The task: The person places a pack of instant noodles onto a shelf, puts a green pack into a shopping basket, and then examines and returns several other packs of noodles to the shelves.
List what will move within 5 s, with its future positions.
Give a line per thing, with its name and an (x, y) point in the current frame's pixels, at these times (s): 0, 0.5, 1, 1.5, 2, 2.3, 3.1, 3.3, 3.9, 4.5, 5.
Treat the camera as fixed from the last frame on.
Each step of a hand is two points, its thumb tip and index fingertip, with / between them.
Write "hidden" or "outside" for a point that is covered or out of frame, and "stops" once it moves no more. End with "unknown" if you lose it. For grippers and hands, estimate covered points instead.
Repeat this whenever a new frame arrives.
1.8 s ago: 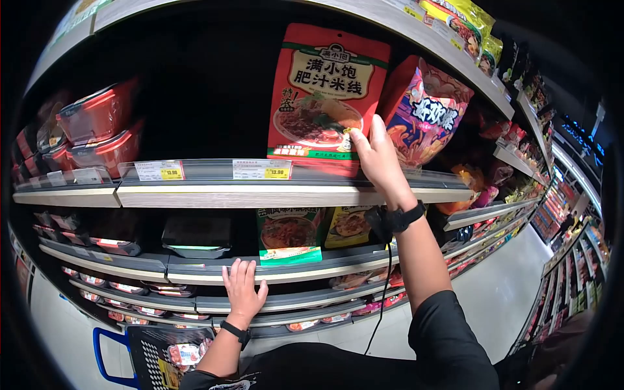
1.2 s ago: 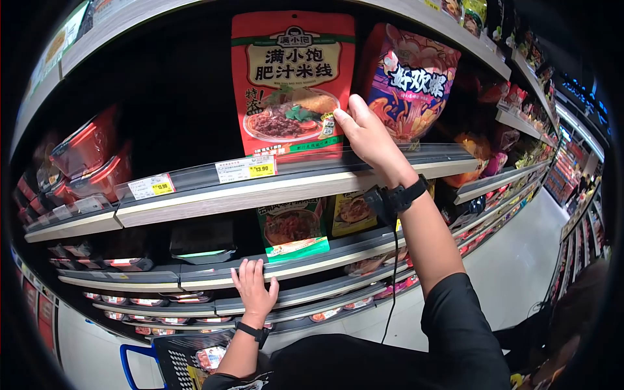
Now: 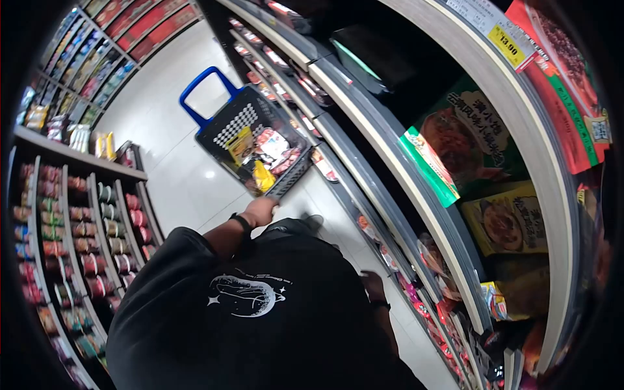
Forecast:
pink and purple noodle bag: (286, 162) (286, 162) (286, 162) (286, 162) (282, 155) (270, 142) (199, 119) (201, 119) (219, 137) (278, 266) (333, 348)
left hand: (271, 213)/(278, 207) (237, 243)/(240, 239) (207, 232)/(209, 230) (195, 251)/(197, 250) (192, 253)/(196, 252) (191, 215)/(192, 215) (195, 107)/(202, 113) (193, 100)/(198, 110) (191, 99)/(204, 108) (221, 264)/(255, 253) (274, 352)/(315, 343)
right hand: (359, 278)/(360, 272) (352, 254)/(351, 253) (301, 218)/(302, 219) (289, 182)/(290, 182) (278, 164)/(279, 169) (269, 150)/(270, 156) (194, 106)/(197, 107) (203, 103)/(213, 103) (198, 172)/(224, 160) (232, 293)/(270, 283) (285, 356)/(324, 356)

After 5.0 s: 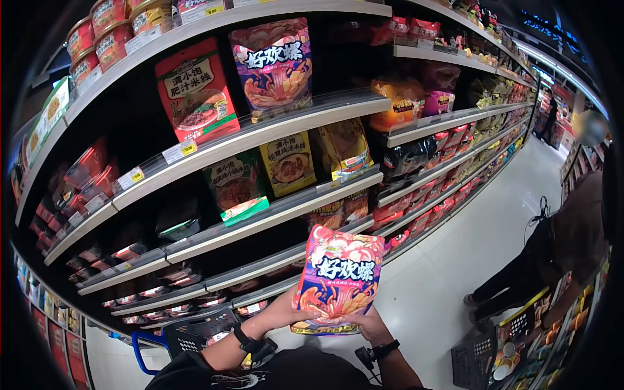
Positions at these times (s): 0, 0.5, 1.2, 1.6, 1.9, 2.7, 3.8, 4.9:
pink and purple noodle bag: (338, 278) (376, 163) (381, 63) (339, 53) (331, 53) (324, 68) hidden (296, 56)
left hand: (320, 312)/(320, 284) (320, 196)/(319, 172) (284, 122)/(274, 103) (288, 118)/(273, 102) (288, 117)/(273, 102) (286, 120)/(273, 102) (288, 114)/(280, 96) (288, 114)/(277, 100)
right hand: (346, 317)/(352, 287) (375, 210)/(384, 185) (391, 90)/(405, 71) (364, 74)/(369, 61) (355, 73)/(362, 76) (314, 69)/(305, 67) (306, 42)/(311, 68) (288, 70)/(285, 65)

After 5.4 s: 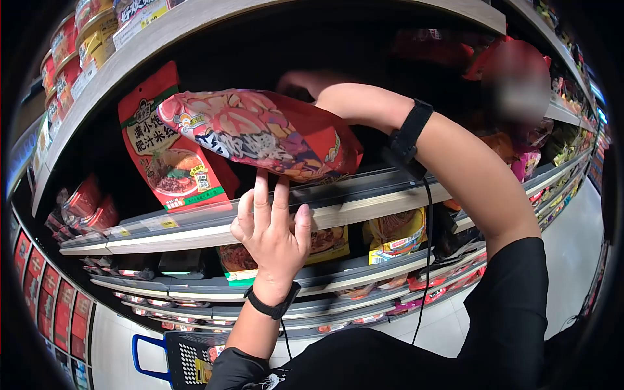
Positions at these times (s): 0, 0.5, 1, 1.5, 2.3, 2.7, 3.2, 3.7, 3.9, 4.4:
pink and purple noodle bag: (258, 138) (259, 141) (270, 143) (267, 142) (261, 149) (256, 145) (259, 147) (267, 118) (274, 110) (280, 102)
pink and purple noodle bag: (332, 92) (333, 100) (333, 110) (333, 110) hidden hidden (317, 80) (329, 68) (342, 65) hidden
left hand: (303, 208)/(282, 183) (301, 207)/(280, 181) (301, 207)/(283, 180) (301, 208)/(283, 180) (302, 209)/(279, 184) (303, 209)/(279, 184) (302, 209)/(278, 181) (315, 191)/(284, 150) (326, 188)/(303, 142) (327, 193)/(312, 149)
right hand: (284, 119)/(281, 91) (311, 111)/(302, 91) (388, 120)/(370, 99) (370, 102)/(360, 78) (273, 112)/(258, 111) (274, 98)/(259, 92) (347, 42)/(343, 42) (343, 103)/(341, 90) (347, 107)/(339, 106) (337, 122)/(321, 109)

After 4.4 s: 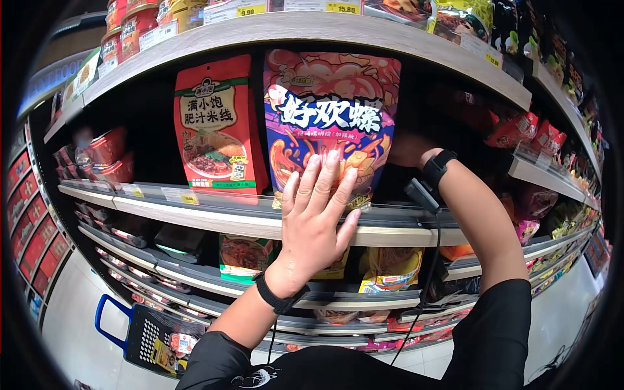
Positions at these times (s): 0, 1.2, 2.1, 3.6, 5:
pink and purple noodle bag: (330, 125) (327, 156) stops
yellow noodle bag: hidden (192, 368) (192, 368) (186, 366) (98, 349)
left hand: (352, 212)/(352, 171) (258, 386)/(258, 386) outside outside (92, 339)/(98, 344)
right hand: (370, 156)/(359, 141) (362, 349)/(359, 344) (305, 374)/(303, 374) (184, 362)/(189, 363) (116, 345)/(121, 341)

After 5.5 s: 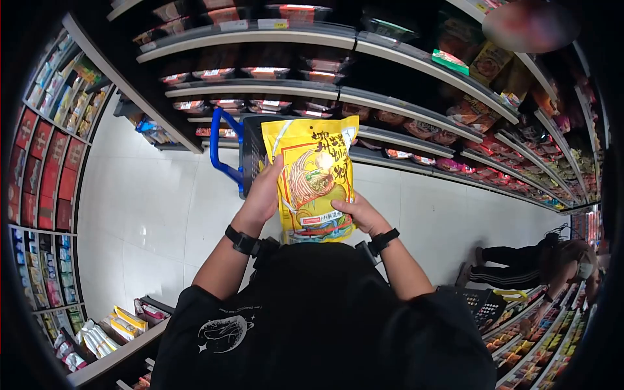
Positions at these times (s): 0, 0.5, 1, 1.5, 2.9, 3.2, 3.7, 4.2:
yellow noodle bag: (312, 178) (392, 200) (437, 220) (474, 228) (513, 155) (525, 158) (533, 159) (536, 151)
left hand: (284, 160)/(298, 156) (369, 232)/(364, 213) (402, 242)/(396, 231) (440, 241)/(435, 234) (495, 134)/(492, 140) (513, 121)/(514, 115) (525, 117)/(527, 105) (524, 109)/(516, 102)
right hand: (333, 202)/(327, 187) (391, 223)/(381, 208) (423, 248)/(412, 228) (452, 254)/(446, 236) (506, 176)/(497, 169) (519, 178)/(511, 170) (530, 176)/(522, 170) (534, 165)/(527, 160)

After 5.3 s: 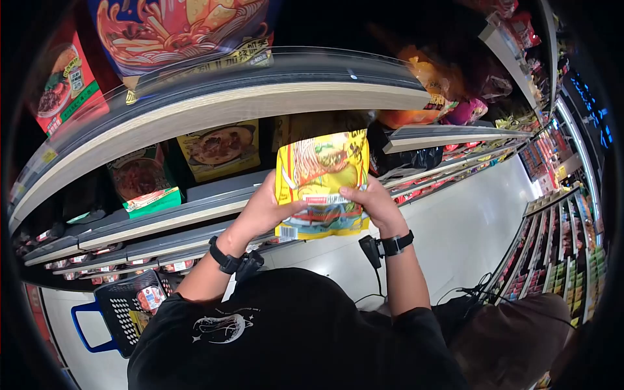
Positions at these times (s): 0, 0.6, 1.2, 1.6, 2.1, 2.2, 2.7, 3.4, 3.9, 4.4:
yellow noodle bag: (322, 175) (317, 130) (320, 138) (321, 138) (322, 137) (318, 131) stops
left hand: (308, 202)/(302, 170) (290, 125)/(279, 109) (298, 157)/(278, 147) (300, 168)/(280, 172) (302, 167)/(284, 171) (299, 174)/(287, 160) (287, 262)/(288, 249) (231, 322)/(235, 316) (217, 372)/(216, 366) outside
right hand: (342, 188)/(339, 172) (343, 123)/(345, 105) (342, 148)/(364, 125) (350, 183)/(357, 168) (348, 292)/(345, 296) (346, 314)/(346, 316) (343, 298)/(342, 297) (329, 310)/(327, 305) (292, 323)/(290, 318) (238, 335)/(235, 333)

